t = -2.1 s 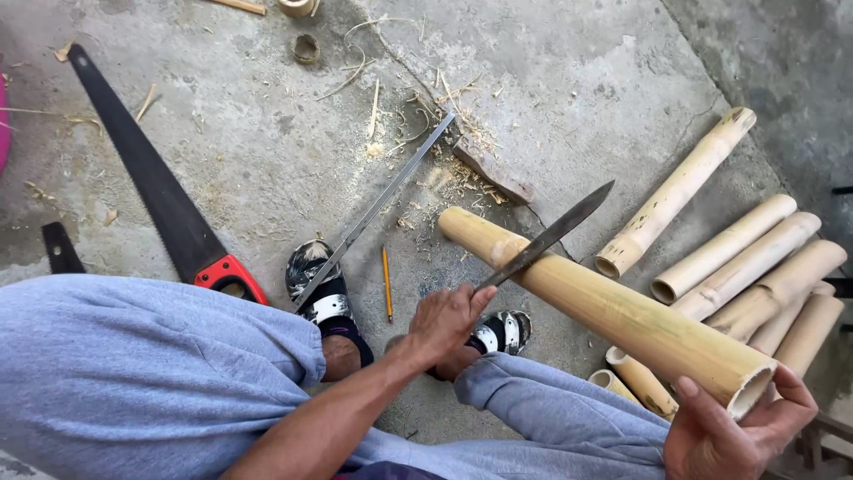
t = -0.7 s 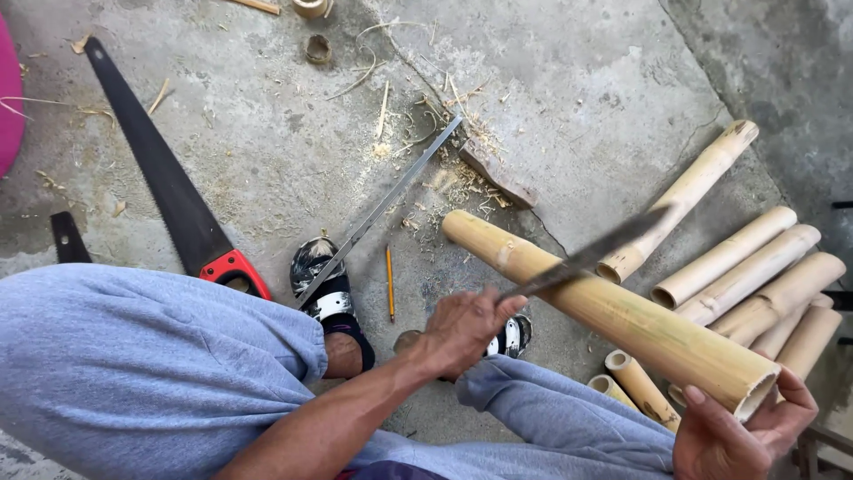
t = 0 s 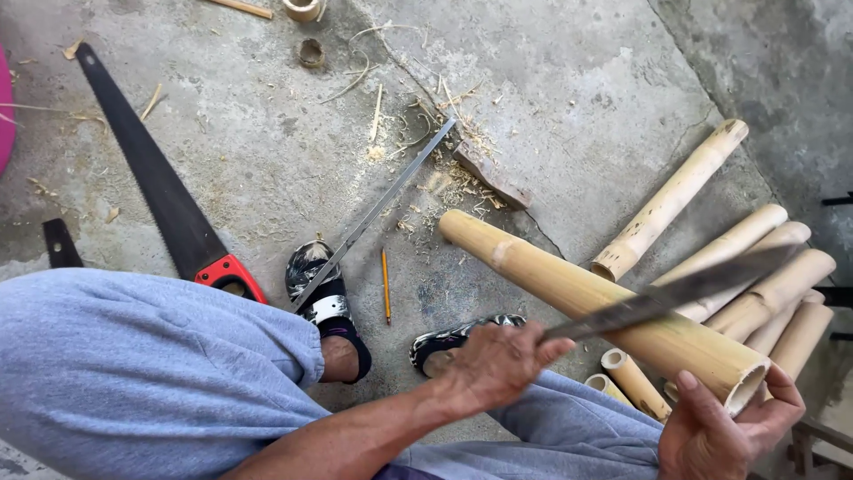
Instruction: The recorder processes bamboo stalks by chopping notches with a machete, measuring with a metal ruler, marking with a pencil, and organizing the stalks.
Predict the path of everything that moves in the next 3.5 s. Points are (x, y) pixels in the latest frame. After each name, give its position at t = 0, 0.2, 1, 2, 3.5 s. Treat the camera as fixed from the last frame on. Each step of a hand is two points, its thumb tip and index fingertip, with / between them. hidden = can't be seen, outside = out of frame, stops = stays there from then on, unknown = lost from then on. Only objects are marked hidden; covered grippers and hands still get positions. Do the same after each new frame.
bamboo tube: (597, 304) (599, 304) (600, 299) (583, 311) (666, 193)
machete: (613, 317) (504, 261) (582, 296) (378, 197) (390, 205)
left hand: (557, 342)/(525, 353) (495, 295)/(476, 315) (528, 318)/(520, 315) (375, 219)/(401, 254) (382, 225)/(393, 257)
right hand: (689, 378)/(766, 374) (694, 378)/(766, 372) (696, 371)/(770, 367) (696, 387)/(759, 352) (843, 183)/(837, 166)

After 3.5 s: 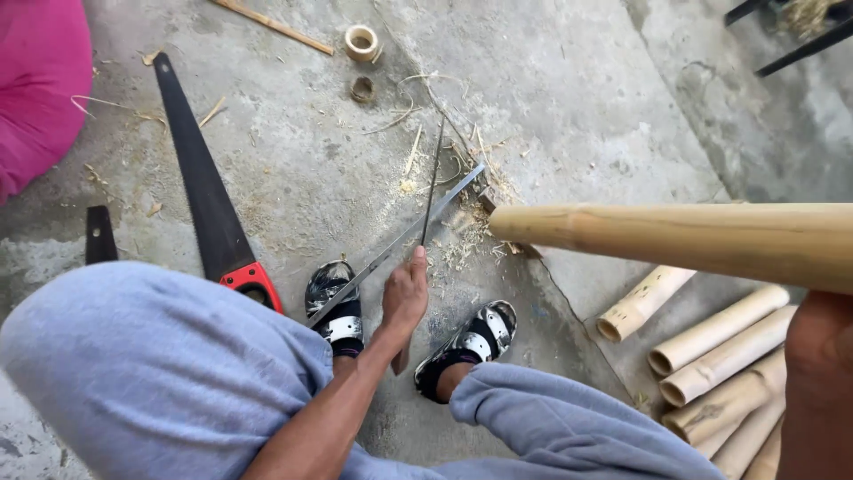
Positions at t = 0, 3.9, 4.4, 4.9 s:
bamboo tube: (693, 240) hidden hidden (661, 229)
machete: (425, 229) (523, 195) (532, 187) (515, 194)
left hand: (416, 247)/(422, 279) (508, 219)/(492, 245) (510, 219)/(487, 236) (500, 218)/(481, 241)

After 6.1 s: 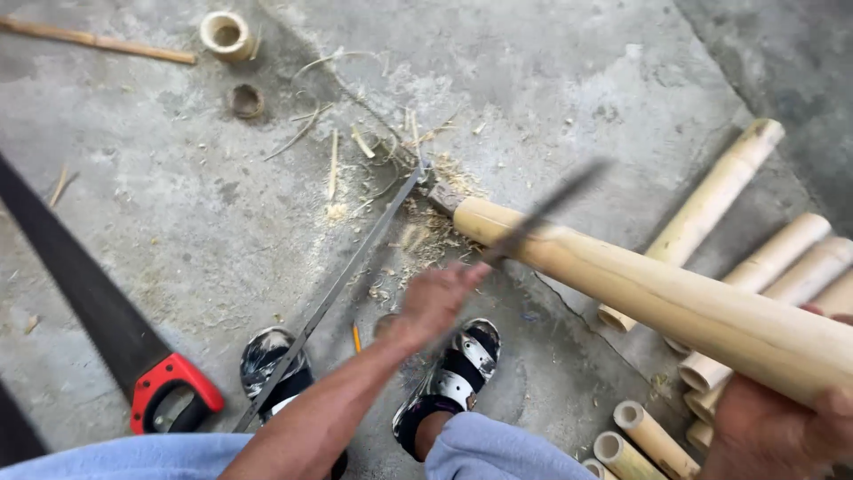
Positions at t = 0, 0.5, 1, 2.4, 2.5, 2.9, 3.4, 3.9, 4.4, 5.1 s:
bamboo tube: (653, 293) (741, 309) (718, 315) (480, 267) (468, 271) (466, 254) (471, 249) (470, 254) stops
machete: (507, 245) (467, 213) (241, 194) (174, 237) stops
metal ruler: (333, 293) (333, 293) (333, 293) (333, 293) (333, 293) (333, 293) (366, 281) (400, 255) (528, 267) (496, 279)
orange pencil: (357, 343) (357, 343) (357, 343) (362, 330) (364, 325) (370, 318) (299, 281) (336, 266) (436, 283) (398, 353)
left hand: (481, 266)/(463, 287) (441, 252)/(426, 279) (257, 231)/(238, 240) (375, 351)/(366, 345) (375, 346)/(371, 339) (383, 332)/(381, 325) (343, 304)/(322, 299) (362, 286)/(356, 288) (452, 313)/(449, 302) (413, 381)/(405, 377)
right hand: (841, 393)/(852, 343) (793, 391)/outside (726, 331)/(781, 294) (469, 233)/(509, 233) (456, 234)/(493, 236) (458, 232)/(484, 235) (467, 240)/(505, 245) (442, 255)/(477, 248) (497, 247)/(485, 242) (466, 262)/(473, 251)

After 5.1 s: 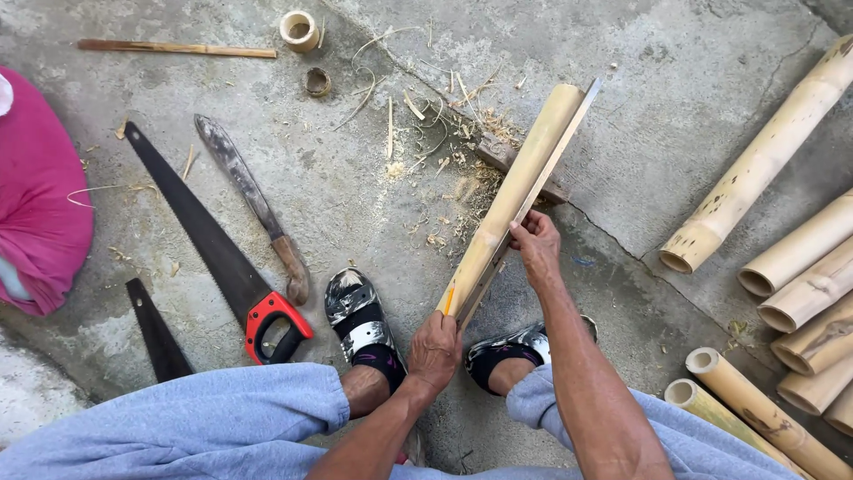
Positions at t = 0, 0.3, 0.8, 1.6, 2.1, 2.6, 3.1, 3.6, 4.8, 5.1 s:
orange pencil: (446, 307) (450, 309) (450, 307) (451, 310) (444, 318) (445, 317) (444, 316) (444, 316) (486, 270) (451, 316)
left hand: (461, 333)/(453, 329) (463, 331)/(455, 329) (464, 330)/(455, 329) (465, 333)/(456, 330) (458, 346)/(446, 340) (456, 343)/(447, 339) (455, 344)/(445, 338) (458, 344)/(447, 337) (474, 281)/(480, 280) (449, 335)/(451, 329)
right hand: (512, 223)/(520, 214) (513, 226)/(524, 212) (513, 226)/(527, 208) (511, 228)/(530, 206) (510, 230)/(527, 208) (510, 227)/(528, 204) (511, 228)/(529, 204) (513, 230)/(534, 205) (513, 238)/(532, 215) (512, 240)/(530, 216)

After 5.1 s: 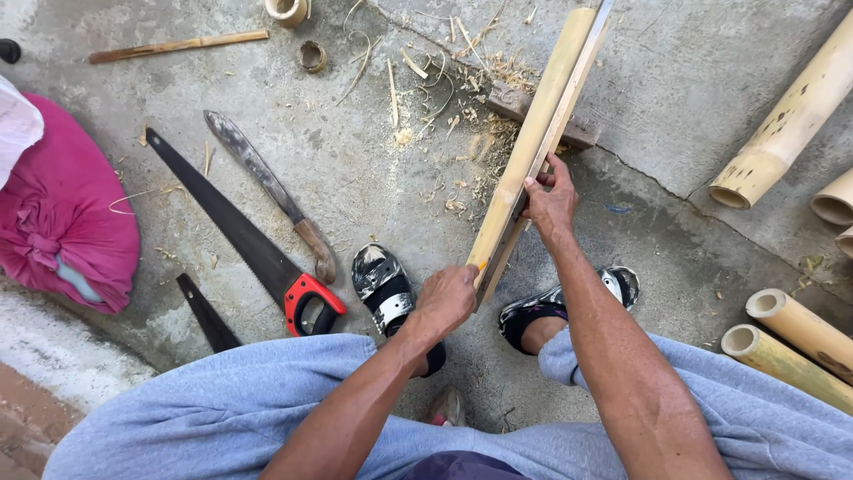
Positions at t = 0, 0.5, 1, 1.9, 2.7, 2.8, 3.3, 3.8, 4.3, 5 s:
orange pencil: (469, 271) (458, 277) (461, 209) (515, 167) (581, 27) (581, 26) (570, 37) (580, 23) (503, 180) (461, 309)
left hand: (468, 290)/(471, 283) (450, 281)/(465, 264) (478, 198)/(484, 197) (528, 164)/(527, 157) (593, 22)/(601, 15) (596, 22)/(602, 12) (585, 27)/(590, 24) (593, 16)/(592, 15) (516, 173)/(512, 183) (469, 320)/(465, 322)

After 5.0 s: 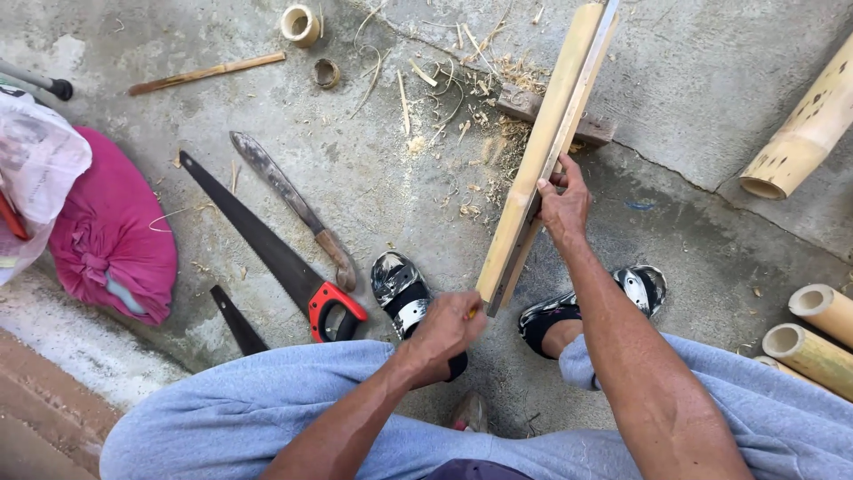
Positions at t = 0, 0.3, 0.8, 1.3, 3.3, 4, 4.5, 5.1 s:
bamboo tube: (541, 156) (541, 156) (541, 156) (541, 156) outside outside outside outside
metal ruler: (552, 156) (550, 154) (544, 159) (536, 174) (423, 219) (458, 235) (448, 232) (426, 219)
orange pencil: (472, 312) (504, 229) (449, 319) (404, 336) (441, 224) (463, 252) (453, 254) (432, 242)
left hand: (480, 323)/(478, 325) (514, 225)/(512, 219) (458, 322)/(461, 321) (394, 334)/(403, 329) (413, 222)/(424, 219) (451, 239)/(455, 236) (441, 243)/(440, 248) (413, 231)/(415, 241)
right hand: (541, 183)/(559, 153) (539, 187)/(557, 156) (533, 188)/(549, 161) (523, 197)/(538, 177) outside outside outside (778, 462)/outside

